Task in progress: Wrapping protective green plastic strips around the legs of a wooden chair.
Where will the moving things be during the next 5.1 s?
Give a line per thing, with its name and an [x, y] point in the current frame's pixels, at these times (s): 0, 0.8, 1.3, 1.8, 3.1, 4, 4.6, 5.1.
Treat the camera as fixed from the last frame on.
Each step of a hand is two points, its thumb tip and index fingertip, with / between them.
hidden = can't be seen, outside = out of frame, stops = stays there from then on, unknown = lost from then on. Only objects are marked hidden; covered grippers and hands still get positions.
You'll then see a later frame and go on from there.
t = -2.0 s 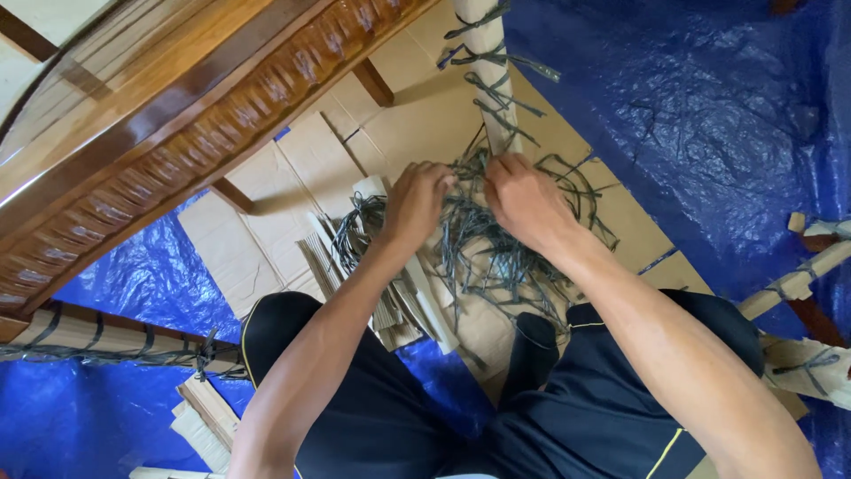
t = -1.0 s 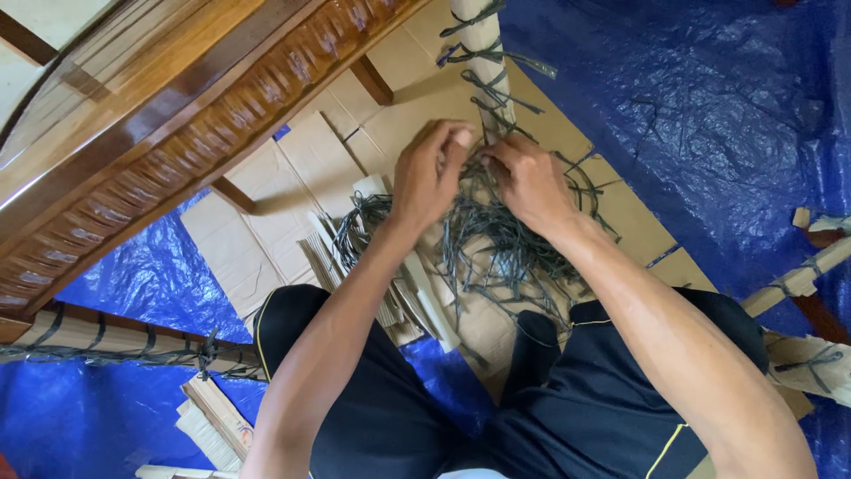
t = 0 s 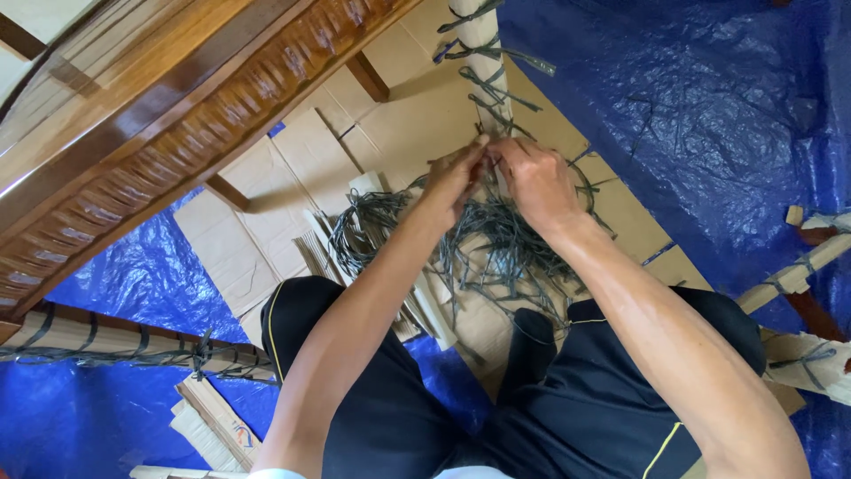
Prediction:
green plastic strip: [489, 141] [492, 131] [497, 123] [495, 122] [491, 132] [490, 136] [487, 128] [495, 123]
left hand: [483, 144]/[488, 157] [435, 117]/[443, 120] [438, 124]/[448, 124] [438, 120]/[448, 121] [484, 129]/[492, 134] [482, 136]/[486, 135] [481, 134]/[480, 134] [486, 135]/[483, 123]
right hand: [503, 158]/[493, 148] [556, 154]/[547, 138] [488, 219]/[514, 215] [502, 132]/[523, 120] [491, 154]/[481, 160] [501, 142]/[500, 141] [498, 133]/[488, 142] [500, 127]/[493, 143]

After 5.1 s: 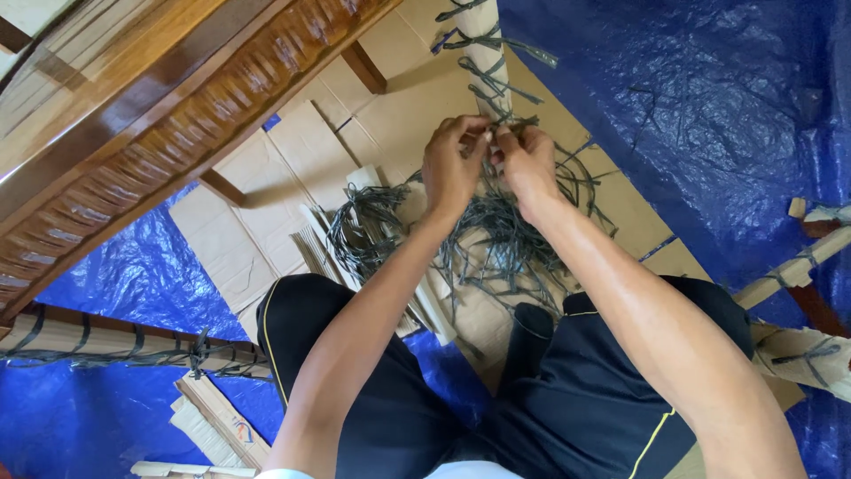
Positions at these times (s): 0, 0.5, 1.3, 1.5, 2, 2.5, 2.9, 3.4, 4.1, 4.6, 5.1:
green plastic strip: [496, 124] [495, 124] [490, 103] stops
bunch of green plastic strips: [362, 218] [362, 218] [362, 218] [362, 218] [369, 198] [392, 163] [377, 190] [392, 187] [413, 195] [418, 203] [389, 233]
green plastic strip: hidden hidden hidden hidden hidden hidden hidden hidden [471, 137] [493, 129] [580, 118]
left hand: [486, 133]/[483, 121] [483, 125]/[477, 125] [434, 125]/[431, 115] [365, 147]/[362, 143] [375, 201]/[370, 193] [401, 171]/[381, 159] [408, 187]/[416, 187] [420, 187]/[433, 195] [433, 198]/[433, 205] [432, 208]/[440, 203] [400, 218]/[391, 210]
right hand: [501, 125]/[493, 141] [510, 123]/[500, 134] [500, 158]/[512, 172] [467, 184]/[489, 190] [468, 164]/[485, 164] [471, 165]/[486, 166] [480, 155]/[482, 154] [478, 139]/[482, 140] [474, 134]/[476, 137] [536, 82]/[527, 97] [716, 50]/[681, 56]

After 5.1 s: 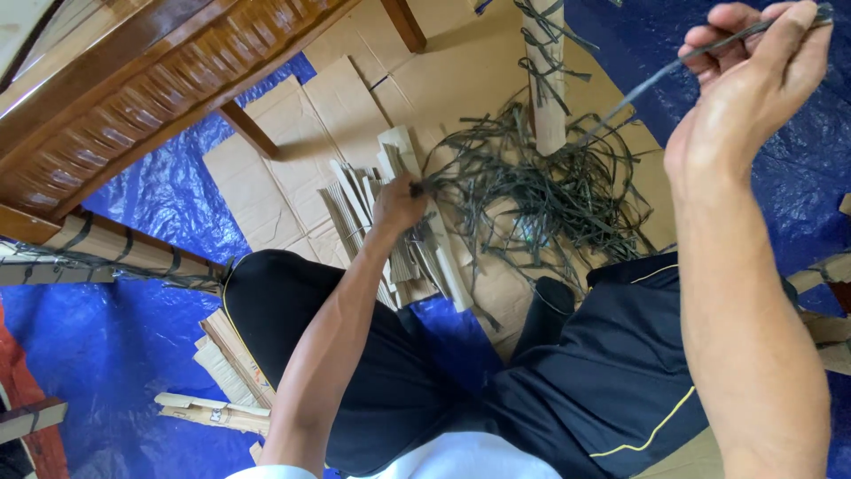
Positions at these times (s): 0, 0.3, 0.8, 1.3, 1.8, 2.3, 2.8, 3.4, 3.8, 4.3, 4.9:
bunch of green plastic strips: [423, 202] [407, 213] stops
green plastic strip: [630, 97] [634, 119] [569, 90] [563, 114] [556, 135] [561, 122] [566, 126] [530, 139] [528, 143] [522, 135] [525, 130]
left hand: [424, 195]/[416, 186] [405, 176]/[391, 152] [502, 121]/[521, 86] [508, 114]/[515, 108] [514, 120]/[518, 116] [499, 116]/[502, 111] [507, 153]/[504, 148] [518, 176]/[520, 170] [530, 174]/[527, 169] [510, 130]/[515, 134] [522, 133]/[512, 153]
right hand: [800, 26]/[756, 32] [656, 43]/[648, 36] [564, 116]/[561, 104] [573, 122]/[568, 117] [552, 172]/[556, 168] [565, 147]/[585, 132] [614, 147]/[608, 121] [551, 150]/[542, 139] [545, 145]/[534, 135] [537, 154]/[529, 145] [545, 159]/[542, 142]

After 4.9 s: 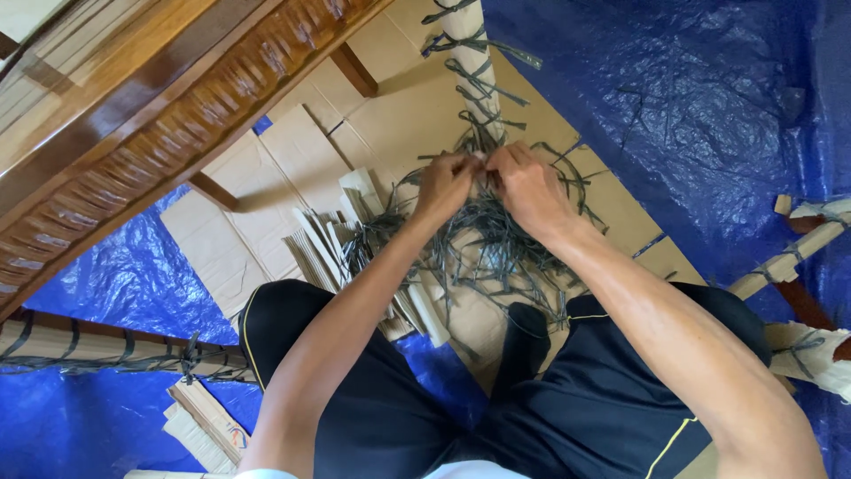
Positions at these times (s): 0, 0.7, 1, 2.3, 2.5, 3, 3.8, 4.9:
green plastic strip: [481, 156] [484, 158] [488, 160] [495, 146] [495, 147] [491, 154] [497, 155] [503, 147]
left hand: [480, 158]/[472, 176] [482, 157]/[475, 176] [485, 162]/[483, 177] [474, 149]/[471, 139] [478, 154]/[475, 145] [483, 152]/[485, 159] [484, 156]/[485, 162] [486, 159]/[480, 150]
right hand: [501, 181]/[496, 166] [493, 180]/[495, 171] [498, 176]/[500, 165] [507, 153]/[516, 146] [511, 154]/[510, 153] [494, 172]/[486, 179] [498, 157]/[489, 170] [498, 150]/[494, 158]

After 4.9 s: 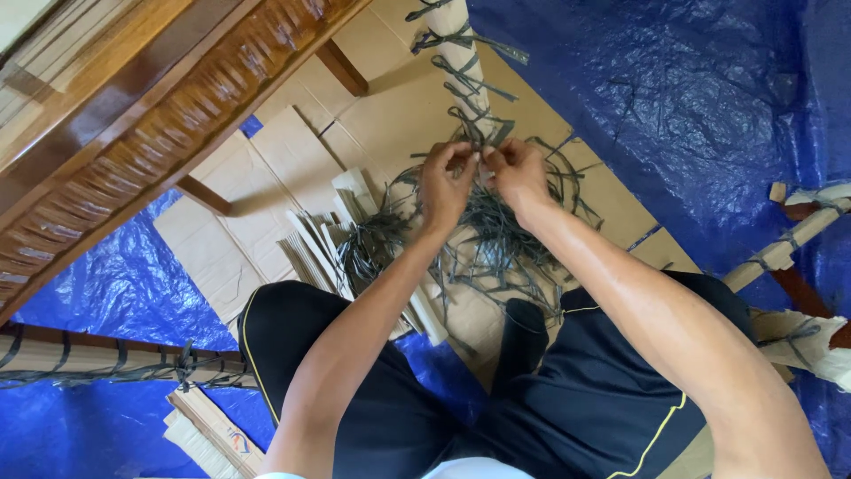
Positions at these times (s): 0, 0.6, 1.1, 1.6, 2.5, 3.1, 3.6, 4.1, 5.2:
bunch of green plastic strips: [367, 242] [367, 242] [367, 242] [381, 233] [415, 191] [420, 201] [423, 201] [409, 213] [374, 233]
green plastic strip: hidden hidden hidden hidden [463, 149] [460, 154] [477, 152] [523, 129] [523, 118]
left hand: [476, 155]/[469, 146] [457, 145]/[453, 145] [420, 145]/[418, 136] [378, 219]/[369, 220] [420, 202]/[419, 185] [437, 204]/[432, 194] [433, 208]/[433, 192] [406, 212]/[405, 195] [478, 153]/[484, 128]
right hand: [487, 146]/[484, 154] [503, 141]/[494, 149] [498, 151]/[506, 170] [465, 187]/[484, 191] [495, 145]/[491, 143] [478, 151]/[477, 141] [503, 125]/[504, 138] [636, 80]/[610, 96] [514, 143]/[510, 140]

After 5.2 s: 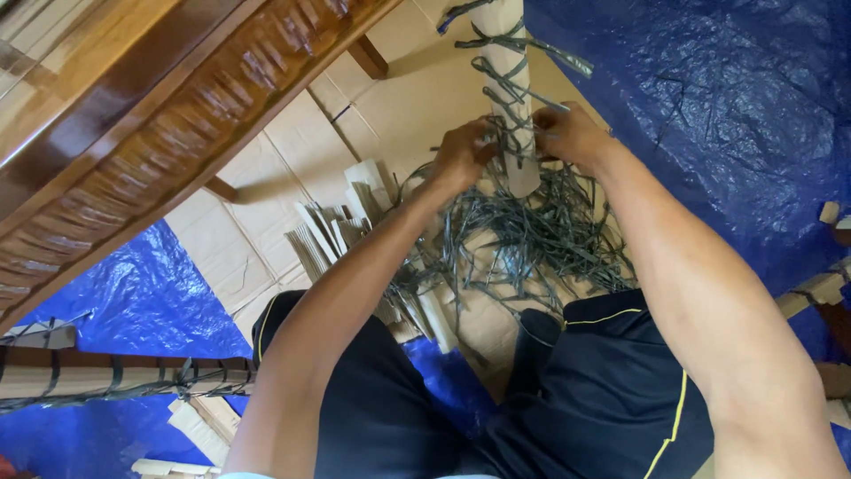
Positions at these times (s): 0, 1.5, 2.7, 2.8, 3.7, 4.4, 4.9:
green plastic strip: [537, 112] [485, 186] [490, 164] [489, 166] [508, 156] [502, 154] [496, 150]
left hand: [489, 148]/[496, 121] [462, 201]/[466, 198] [487, 182]/[485, 167] [487, 177]/[483, 168] [454, 143]/[463, 142] [460, 141]/[466, 141] [481, 149]/[476, 142]
right hand: [526, 138]/[522, 135] [502, 191]/[499, 184] [503, 185]/[490, 173] [499, 181]/[505, 169] [547, 155]/[553, 152] [513, 172]/[529, 181] [515, 158]/[520, 153]

